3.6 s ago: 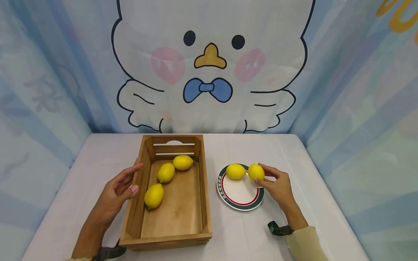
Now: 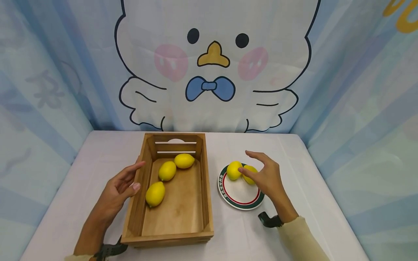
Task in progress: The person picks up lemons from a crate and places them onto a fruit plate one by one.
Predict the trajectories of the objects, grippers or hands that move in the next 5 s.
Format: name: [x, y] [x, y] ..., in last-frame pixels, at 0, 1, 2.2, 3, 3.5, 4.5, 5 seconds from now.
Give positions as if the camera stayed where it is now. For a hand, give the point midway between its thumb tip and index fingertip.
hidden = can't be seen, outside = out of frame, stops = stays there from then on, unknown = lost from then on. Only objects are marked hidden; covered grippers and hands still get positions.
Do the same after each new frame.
right hand: [243, 160] [227, 150] [201, 147] [186, 152] [181, 154] [178, 159] [180, 160]

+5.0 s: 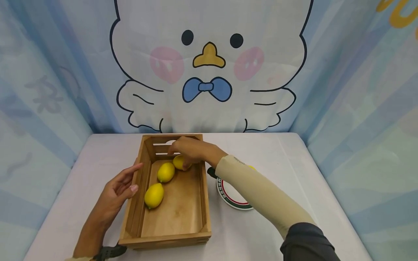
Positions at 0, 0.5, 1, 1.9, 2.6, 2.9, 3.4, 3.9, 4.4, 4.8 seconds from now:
yellow lemon: [181, 162] [180, 162] [179, 163] [185, 167] [188, 168] [186, 171] [178, 174] [168, 173] [164, 164] [165, 157]
right hand: [177, 161] [176, 164] [179, 165] [184, 167] [186, 167] [184, 172] [175, 175] [169, 171] [166, 162] [168, 156]

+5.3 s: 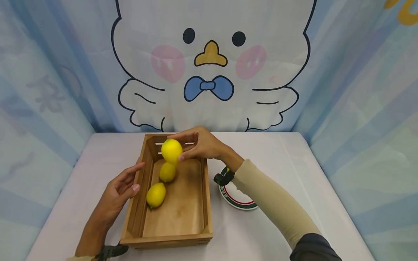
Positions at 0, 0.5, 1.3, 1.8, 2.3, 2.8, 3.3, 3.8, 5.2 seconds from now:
yellow lemon: [172, 151] [186, 140] [215, 144] [222, 155] [227, 164] [229, 175] [230, 182] stops
right hand: [176, 148] [190, 136] [219, 141] [226, 152] [231, 161] [231, 173] [232, 180] stops

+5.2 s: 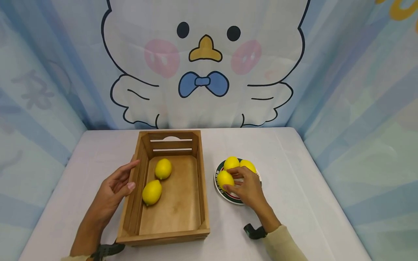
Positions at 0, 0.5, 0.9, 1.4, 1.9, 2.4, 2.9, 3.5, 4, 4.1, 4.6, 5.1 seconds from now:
right hand: [227, 179] [227, 177] [229, 175] [230, 168] [222, 165] [212, 163] [204, 160] [195, 160] [186, 165] [184, 165] [171, 164] [159, 168]

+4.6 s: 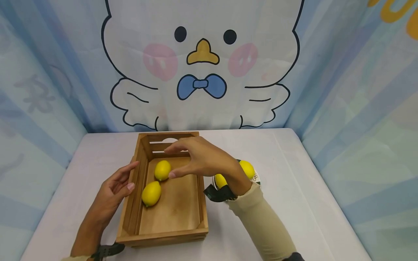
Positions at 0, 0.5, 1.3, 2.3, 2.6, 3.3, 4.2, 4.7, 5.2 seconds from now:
right hand: [169, 164] [158, 168] [153, 167] [157, 167] [159, 168] [161, 171] [165, 172] [162, 171] [156, 172]

